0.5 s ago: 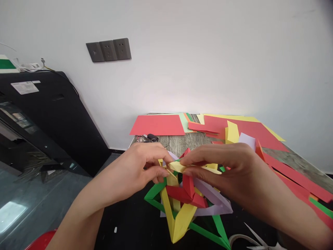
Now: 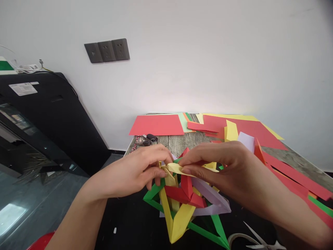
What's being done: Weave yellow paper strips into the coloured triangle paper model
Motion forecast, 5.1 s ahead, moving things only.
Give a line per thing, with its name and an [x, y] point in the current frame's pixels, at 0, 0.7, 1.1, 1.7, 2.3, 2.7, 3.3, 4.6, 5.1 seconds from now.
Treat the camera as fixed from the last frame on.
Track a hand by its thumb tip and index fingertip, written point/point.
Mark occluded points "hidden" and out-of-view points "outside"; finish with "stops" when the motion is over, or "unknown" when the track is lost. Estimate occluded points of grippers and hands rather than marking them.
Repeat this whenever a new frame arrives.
pale yellow folded paper strip: [194, 172] [193, 172] [194, 172] [192, 176] [190, 181] [190, 181] [193, 180] [197, 179] [197, 179]
left hand: [167, 170]/[177, 174] [170, 169]/[175, 179] [172, 169]/[176, 178] [169, 171]/[178, 175] [162, 172]/[170, 185] [164, 174]/[170, 189] [166, 176]/[169, 187] stops
right hand: [183, 167]/[181, 177] [180, 166]/[178, 170] [182, 168]/[178, 169] [177, 175]/[171, 169] [169, 180]/[167, 178] [168, 174]/[165, 174] [167, 173]/[165, 174] [173, 171]/[169, 176] [172, 172]/[169, 175]

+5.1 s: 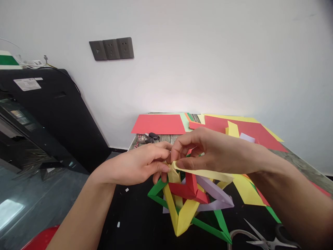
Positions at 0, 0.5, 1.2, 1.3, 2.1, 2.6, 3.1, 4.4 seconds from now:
multicoloured triangle paper model: [189, 195] [190, 195] [191, 195] [192, 195] [192, 195] [193, 196] [193, 196] [221, 203]
pale yellow folded paper strip: [203, 173] [203, 173] [204, 173] [204, 173] [205, 173] [205, 176] [201, 166] [225, 179]
left hand: [173, 167]/[172, 181] [173, 167]/[173, 181] [178, 167]/[171, 179] [179, 167]/[171, 180] [168, 164]/[171, 174] [174, 173]/[177, 164] [179, 175]/[178, 160] [212, 188]/[209, 175]
right hand: [179, 166]/[175, 169] [178, 167]/[174, 170] [182, 166]/[176, 169] [182, 165]/[175, 168] [183, 168]/[177, 167] [187, 167]/[182, 172] [190, 170]/[185, 177] [220, 180]/[221, 192]

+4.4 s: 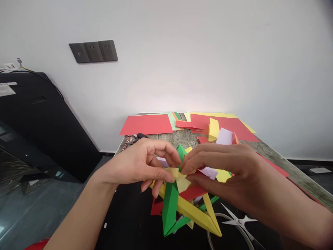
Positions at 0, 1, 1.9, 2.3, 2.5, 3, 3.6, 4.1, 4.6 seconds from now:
pale yellow folded paper strip: [190, 171] [190, 166] [190, 166] [191, 166] [190, 166] [192, 163] [192, 163] [195, 163] [197, 173]
left hand: [180, 180]/[179, 169] [177, 175]/[173, 166] [174, 167]/[173, 163] [175, 166]/[173, 162] [177, 166]/[173, 163] [181, 166]/[172, 162] [179, 168]/[172, 162] [179, 169]/[179, 173] [179, 185]/[186, 184]
right hand: [187, 173]/[186, 182] [181, 173]/[183, 179] [181, 170]/[188, 181] [182, 171]/[188, 182] [181, 171]/[188, 182] [179, 168]/[184, 175] [179, 169]/[186, 177] [178, 170]/[187, 174] [182, 188]/[189, 185]

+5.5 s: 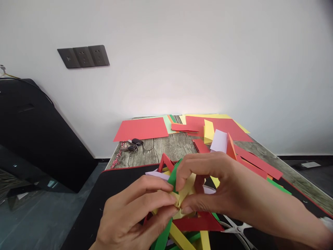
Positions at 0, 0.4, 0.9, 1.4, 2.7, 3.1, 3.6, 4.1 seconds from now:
pale yellow folded paper strip: [188, 187] [188, 187] [189, 189] [188, 190] [186, 194] [180, 201] [176, 196] [175, 195]
left hand: [170, 207]/[179, 208] [171, 203]/[179, 204] [171, 208]/[180, 210] [169, 210]/[179, 211] [169, 208]/[180, 210] [169, 206]/[177, 210] [165, 201]/[173, 204] [164, 200]/[174, 206]
right hand: [177, 210]/[183, 204] [176, 212]/[185, 207] [178, 211]/[185, 208] [179, 214]/[184, 211] [175, 215]/[183, 212] [176, 207]/[177, 212] [178, 197]/[179, 209] [179, 198]/[181, 213]

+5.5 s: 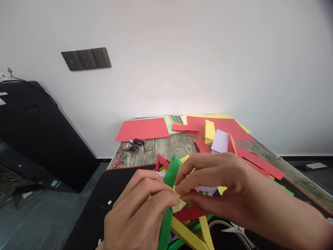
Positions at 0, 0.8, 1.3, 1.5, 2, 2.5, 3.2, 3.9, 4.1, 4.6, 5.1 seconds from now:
multicoloured triangle paper model: [182, 210] [186, 212] [186, 211] [186, 211] [185, 211] [182, 209] [172, 212] [169, 203] [169, 202] [170, 193] [168, 183]
pale yellow folded paper strip: [180, 191] [195, 187] hidden hidden hidden hidden [178, 180] [174, 174] [173, 174] [170, 163] [166, 148]
left hand: [167, 197]/[180, 206] [173, 200]/[185, 212] [191, 208]/[185, 209] [175, 197]/[182, 211] [175, 193]/[180, 210] [181, 203]/[195, 208] [146, 197]/[163, 203] [143, 189]/[160, 196] [144, 188]/[161, 193] [146, 167]/[158, 175] [148, 152]/[149, 153]
right hand: [184, 190]/[180, 207] [182, 201]/[187, 211] [180, 201]/[181, 211] [182, 200]/[180, 209] [180, 198]/[182, 206] [180, 194]/[183, 201] [202, 168]/[193, 159] [193, 169]/[189, 164] [193, 169]/[190, 163] [191, 160]/[185, 157] [186, 152]/[183, 152]

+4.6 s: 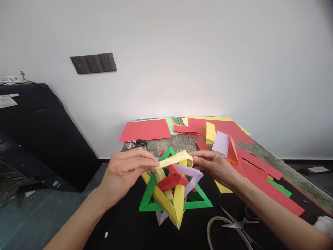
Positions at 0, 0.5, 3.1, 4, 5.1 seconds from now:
multicoloured triangle paper model: [174, 187] [172, 179] [169, 184] [160, 199] [149, 181]
pale yellow folded paper strip: [173, 160] [170, 147] hidden hidden hidden
left hand: [152, 162]/[164, 169] [153, 150]/[155, 150] [134, 187]/[135, 183] unknown
right hand: [193, 158]/[187, 156] [188, 150]/[185, 151] [160, 152]/[157, 153] [181, 168]/[177, 166] [171, 192]/[174, 176]

